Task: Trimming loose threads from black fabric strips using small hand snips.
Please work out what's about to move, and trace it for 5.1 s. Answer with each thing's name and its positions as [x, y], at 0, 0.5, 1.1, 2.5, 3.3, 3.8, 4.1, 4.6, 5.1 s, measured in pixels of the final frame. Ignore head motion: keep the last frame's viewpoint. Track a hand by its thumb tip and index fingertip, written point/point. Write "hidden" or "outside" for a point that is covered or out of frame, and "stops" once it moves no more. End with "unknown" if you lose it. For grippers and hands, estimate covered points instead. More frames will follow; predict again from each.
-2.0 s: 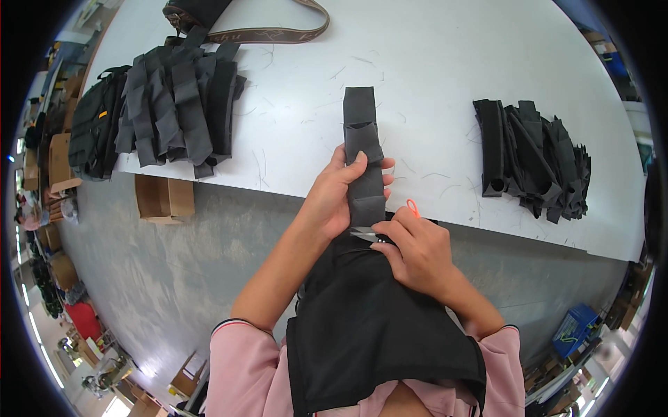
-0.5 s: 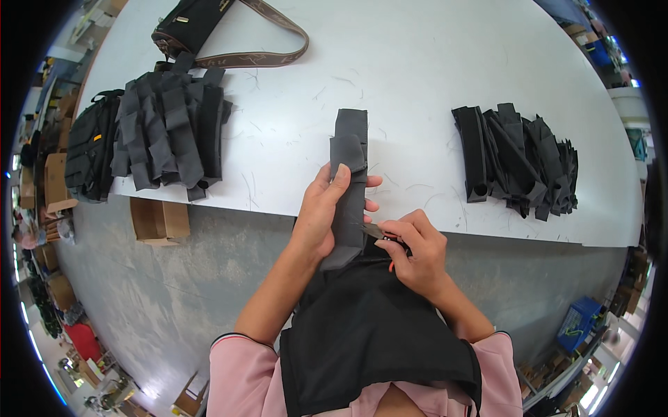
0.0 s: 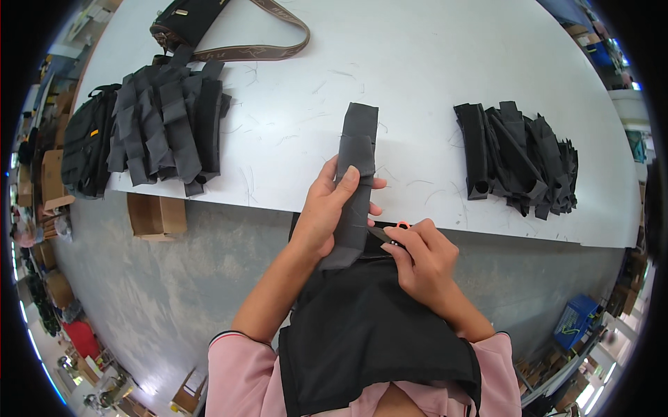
small thread snips with orange cord: [387, 238] [364, 236] [431, 174] [399, 236] [382, 226] [408, 238] [408, 242] [398, 208] [391, 216]
black fabric strip with gray loops: [355, 188] [353, 187] [373, 214] [355, 243] [356, 241] [342, 210] [365, 197] [360, 213] [362, 220]
left hand: [354, 164]/[359, 159] [346, 167]/[359, 162] [371, 245]/[359, 204] [370, 260]/[363, 222] [374, 269]/[368, 223] [340, 170]/[345, 175] [333, 166]/[340, 162] [367, 217]/[365, 208] [359, 208]/[360, 209]
right hand: [388, 247]/[392, 231] [369, 244]/[371, 228] [401, 173]/[401, 177] [400, 241]/[402, 226] [383, 233]/[389, 220] [384, 247]/[393, 224] [383, 225]/[383, 220] [376, 208]/[379, 213] [391, 222]/[397, 203]

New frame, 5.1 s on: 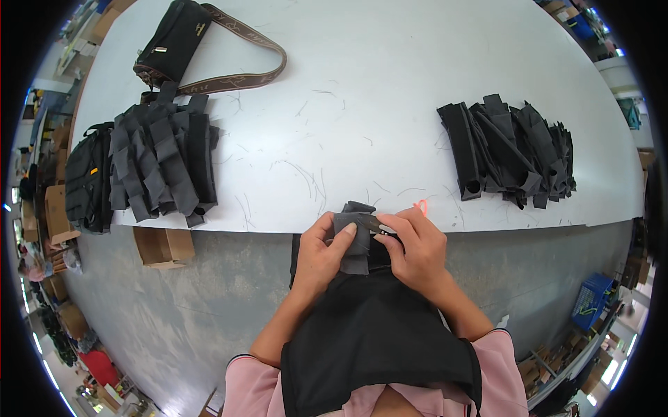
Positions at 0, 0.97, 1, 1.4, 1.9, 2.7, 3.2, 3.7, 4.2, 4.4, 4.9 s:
small thread snips with orange cord: [382, 229] [372, 233] [370, 232] [389, 218] [370, 191] [374, 249] [368, 254] [374, 255] [401, 236] [378, 253] [467, 163]
black fabric strip with gray loops: [355, 236] [352, 240] [352, 239] [354, 235] [350, 233] [340, 234] [344, 237] [345, 235] [342, 220] [355, 213] [218, 165]
left hand: [351, 225]/[353, 224] [360, 234]/[356, 234] [360, 234]/[357, 234] [355, 226]/[354, 229] [347, 215]/[359, 218] [339, 211]/[350, 215] [343, 215]/[352, 220] [347, 212]/[356, 221] [330, 195]/[346, 208] [337, 194]/[343, 211] [238, 187]/[227, 183]
right hand: [383, 235]/[386, 216] [377, 238]/[370, 222] [376, 238]/[371, 222] [386, 236]/[387, 212] [359, 206]/[359, 205] [381, 254]/[380, 241] [372, 261]/[376, 250] [372, 259]/[379, 249] [386, 243]/[391, 220] [358, 265]/[355, 248] [458, 167]/[475, 151]

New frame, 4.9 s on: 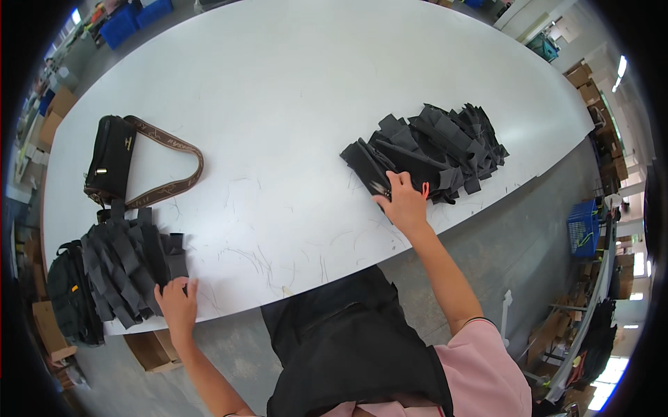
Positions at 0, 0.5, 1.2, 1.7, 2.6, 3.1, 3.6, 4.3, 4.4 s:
small thread snips with orange cord: [383, 190] [349, 233] [330, 245] [326, 275] [330, 284] [321, 293] stops
black fabric strip with gray loops: [373, 175] [323, 231] [316, 262] [305, 296] [309, 303] [306, 308] stops
left hand: [198, 281]/[189, 280] [327, 250]/[319, 231] [302, 271]/[303, 262] [285, 265]/[296, 284] [290, 269]/[301, 290] [292, 270]/[297, 289] stops
right hand: [377, 196]/[387, 176] [337, 253]/[336, 227] [335, 252]/[322, 240] [327, 279]/[322, 263] [332, 288]/[323, 277] [332, 296]/[323, 282] stops

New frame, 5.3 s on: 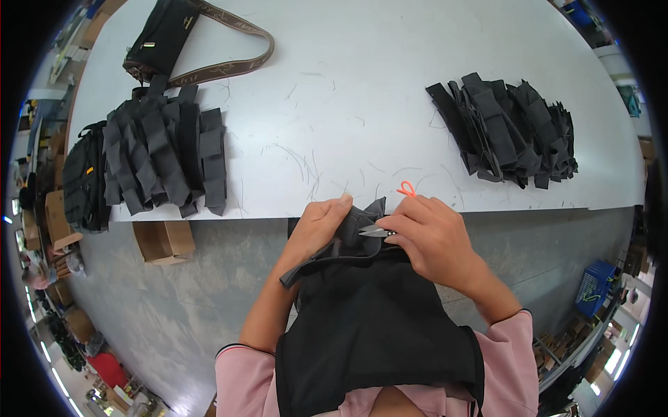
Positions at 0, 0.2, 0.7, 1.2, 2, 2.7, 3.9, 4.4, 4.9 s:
small thread snips with orange cord: [381, 232] [376, 235] [382, 227] [388, 214] [368, 225] [368, 215] [354, 240] [360, 235] [347, 217]
black fabric strip with gray loops: [345, 242] [346, 245] [347, 243] [360, 191] [347, 176] [309, 172] [318, 186] [315, 180] [318, 179]
left hand: [348, 195]/[348, 225] [353, 197]/[353, 227] [355, 201]/[357, 223] [354, 232]/[354, 202] [347, 215]/[330, 193] [311, 190]/[341, 178] [296, 182]/[339, 166] [302, 190]/[340, 170] [310, 193]/[345, 171]
right hand: [395, 237]/[388, 224] [391, 238]/[382, 228] [394, 236]/[392, 225] [389, 214]/[378, 202] [379, 233]/[376, 220] [358, 223]/[361, 205] [358, 246]/[356, 230] [365, 240]/[364, 226] [357, 222]/[350, 208]

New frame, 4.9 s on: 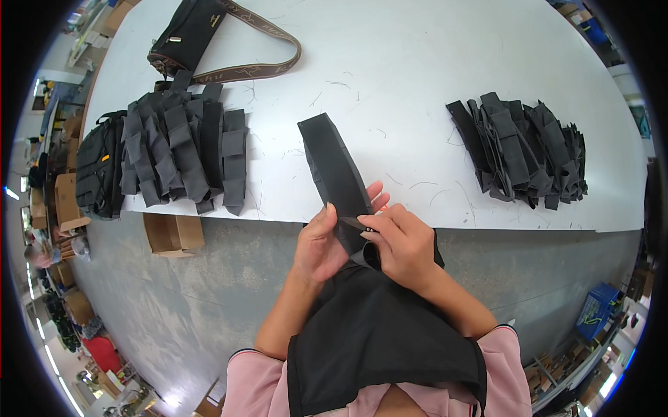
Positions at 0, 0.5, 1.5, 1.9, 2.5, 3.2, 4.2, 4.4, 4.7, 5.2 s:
small thread snips with orange cord: [363, 226] [398, 232] [383, 239] [389, 244] [360, 237] [355, 243] [354, 245] [357, 245] [376, 243] [389, 214]
black fabric strip with gray loops: [338, 188] [341, 190] [353, 208] [355, 208] [346, 204] [355, 205] [360, 208] [360, 207] [348, 204] [347, 222]
left hand: [329, 201]/[364, 181] [323, 204]/[346, 197] [336, 210]/[352, 205] [339, 210]/[350, 209] [344, 217]/[370, 205] [349, 216]/[373, 205] [354, 217]/[379, 209] [352, 218]/[378, 210] [340, 211]/[354, 203] [351, 215]/[358, 209]
right hand: [372, 232]/[367, 218] [395, 238]/[398, 223] [396, 245]/[394, 233] [392, 251]/[392, 236] [365, 241]/[364, 228] [361, 249]/[360, 235] [363, 250]/[359, 237] [363, 249]/[362, 237] [354, 250]/[363, 232] [391, 220]/[393, 203]

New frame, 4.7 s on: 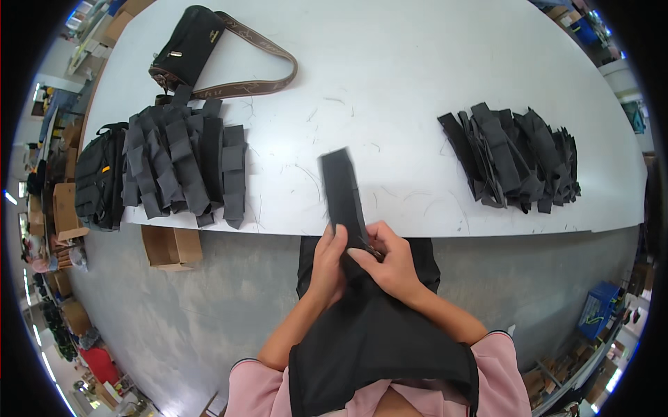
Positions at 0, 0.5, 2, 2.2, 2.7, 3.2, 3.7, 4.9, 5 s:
small thread snips with orange cord: [374, 252] [385, 224] [383, 220] [400, 193] [413, 203] [413, 217] [414, 218] [395, 228] [394, 227]
black fabric strip with gray loops: [345, 216] [345, 233] [360, 241] [364, 250] [367, 251] [362, 262] [359, 243] stops
left hand: [338, 223]/[352, 215] [348, 226]/[355, 221] [374, 244]/[372, 221] [367, 231]/[383, 217] [372, 219]/[388, 199] [371, 234]/[389, 220] [375, 243]/[382, 214] [365, 225]/[366, 217] [368, 227]/[369, 219]
right hand: [352, 260]/[360, 243] [387, 230]/[389, 214] [386, 224]/[383, 211] [382, 204]/[384, 200] [420, 209]/[412, 192] [423, 222]/[413, 209] [413, 227]/[409, 211] [398, 232]/[401, 217] [395, 233]/[397, 217]

